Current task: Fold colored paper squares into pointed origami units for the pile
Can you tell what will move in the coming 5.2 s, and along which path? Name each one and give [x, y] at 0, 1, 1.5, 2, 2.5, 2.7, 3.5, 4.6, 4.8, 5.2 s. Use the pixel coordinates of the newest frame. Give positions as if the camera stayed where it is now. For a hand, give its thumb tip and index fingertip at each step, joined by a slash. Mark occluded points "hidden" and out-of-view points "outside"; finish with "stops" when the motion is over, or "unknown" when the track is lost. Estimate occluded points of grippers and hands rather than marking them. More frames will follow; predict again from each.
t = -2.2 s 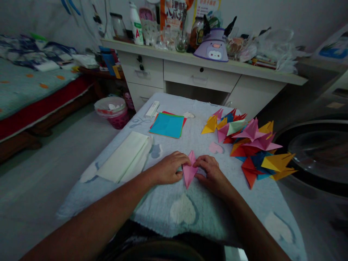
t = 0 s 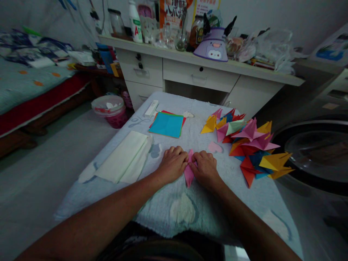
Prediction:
pink origami unit: [189, 170] [190, 169] [188, 168] [189, 164] [192, 165] [194, 164] [192, 162] [189, 159] [190, 155] [189, 154]
left hand: [186, 163]/[186, 163] [186, 165]/[188, 166] [194, 163]/[188, 164] [187, 158]/[187, 158] [190, 158]/[191, 158] [191, 158]/[193, 159] [189, 155]/[193, 155] [179, 163]/[188, 161] [186, 163]/[186, 161] [186, 157]/[183, 159]
right hand: [190, 163]/[192, 162] [193, 164]/[195, 162] [192, 168]/[189, 164] [194, 162]/[194, 161] [197, 160]/[198, 162] [197, 160]/[199, 162] [196, 155]/[199, 155] [194, 163]/[192, 162] [195, 161]/[193, 161] [193, 159]/[194, 161]

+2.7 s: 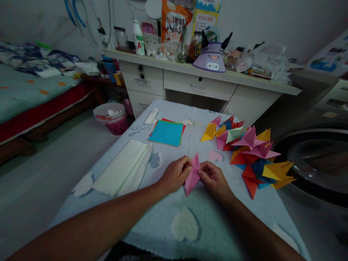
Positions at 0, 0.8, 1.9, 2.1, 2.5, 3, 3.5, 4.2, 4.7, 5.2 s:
pink origami unit: [193, 175] [191, 172] [189, 169] [189, 164] stops
left hand: [190, 168]/[192, 169] [189, 165]/[192, 164] [178, 173]/[188, 171] [185, 173]/[186, 171] [186, 167]/[182, 169] [182, 167]/[191, 163] [185, 167]/[192, 162] [181, 169]/[186, 155] [180, 170]/[185, 162] [187, 166]/[187, 163]
right hand: [196, 171]/[199, 172] [196, 166]/[199, 165] [194, 173]/[192, 172] [194, 171]/[193, 172] [193, 169]/[194, 172] [192, 167]/[194, 170] [189, 168]/[195, 168] [194, 170]/[198, 167] [194, 170]/[194, 165] [192, 172]/[193, 168]

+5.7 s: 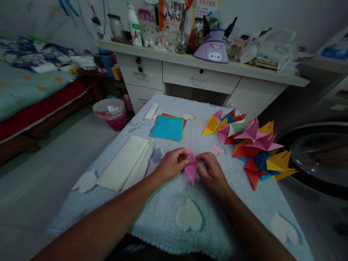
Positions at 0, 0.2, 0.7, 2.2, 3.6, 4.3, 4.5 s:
pink origami unit: [191, 166] [189, 171] [190, 172] [192, 167] [191, 173] stops
left hand: [189, 162]/[188, 162] [190, 162]/[191, 162] [190, 161]/[192, 161] [186, 162]/[188, 163] [193, 163]/[195, 165] [195, 165]/[196, 166] [196, 166]/[197, 165]
right hand: [198, 166]/[195, 161] [195, 164]/[194, 165] [196, 164]/[195, 167] [202, 163]/[198, 157] [197, 163]/[196, 167] stops

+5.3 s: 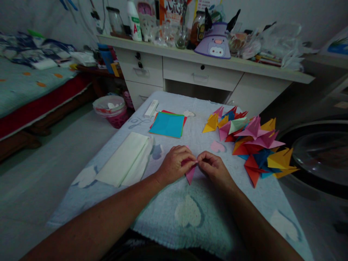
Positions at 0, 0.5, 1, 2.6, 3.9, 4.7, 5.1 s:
pink origami unit: [190, 171] [191, 171] [191, 172] [193, 161] [224, 135] [219, 131] [213, 136]
left hand: [196, 163]/[196, 163] [196, 162]/[196, 163] [195, 162]/[196, 163] [189, 156]/[191, 157] [190, 154]/[188, 143] [191, 160]/[191, 145] [192, 160]/[191, 146]

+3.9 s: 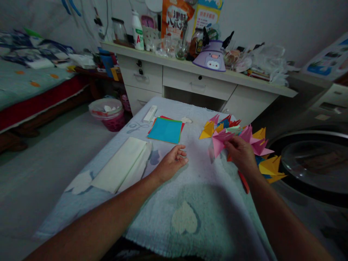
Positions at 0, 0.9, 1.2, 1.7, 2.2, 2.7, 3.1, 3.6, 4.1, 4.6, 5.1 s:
pink origami unit: [220, 142] [215, 138] [209, 142] [213, 137] [217, 138] stops
left hand: [188, 160]/[186, 149] [188, 165]/[188, 151] [189, 166]/[188, 152] [189, 167]/[189, 153] [188, 169]/[191, 157] [189, 170]/[192, 161] [188, 171]/[192, 165] [188, 176]/[192, 173] [178, 161]/[183, 157] [172, 144]/[171, 133] [170, 138]/[171, 135]
right hand: [225, 143]/[223, 144] [222, 138]/[218, 137] [216, 140]/[212, 140] [220, 135]/[217, 133] [211, 147]/[211, 141] [201, 152]/[205, 145] [201, 153]/[203, 149] [191, 160]/[191, 152] stops

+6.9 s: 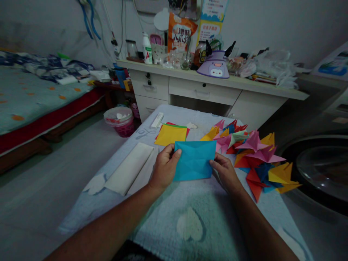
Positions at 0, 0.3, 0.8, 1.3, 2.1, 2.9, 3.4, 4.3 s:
blue paper square: [194, 160] [193, 166] [195, 170] [193, 170] [194, 170] [198, 163] [198, 172] [198, 167]
left hand: [181, 151]/[182, 152] [180, 158]/[174, 144] unknown
right hand: [209, 160]/[206, 160] [207, 162]/[210, 160] [211, 172]/[208, 156] [215, 181]/[204, 163] [214, 180]/[206, 176] [211, 179]/[204, 171] [210, 176]/[204, 173] [212, 174]/[211, 171]

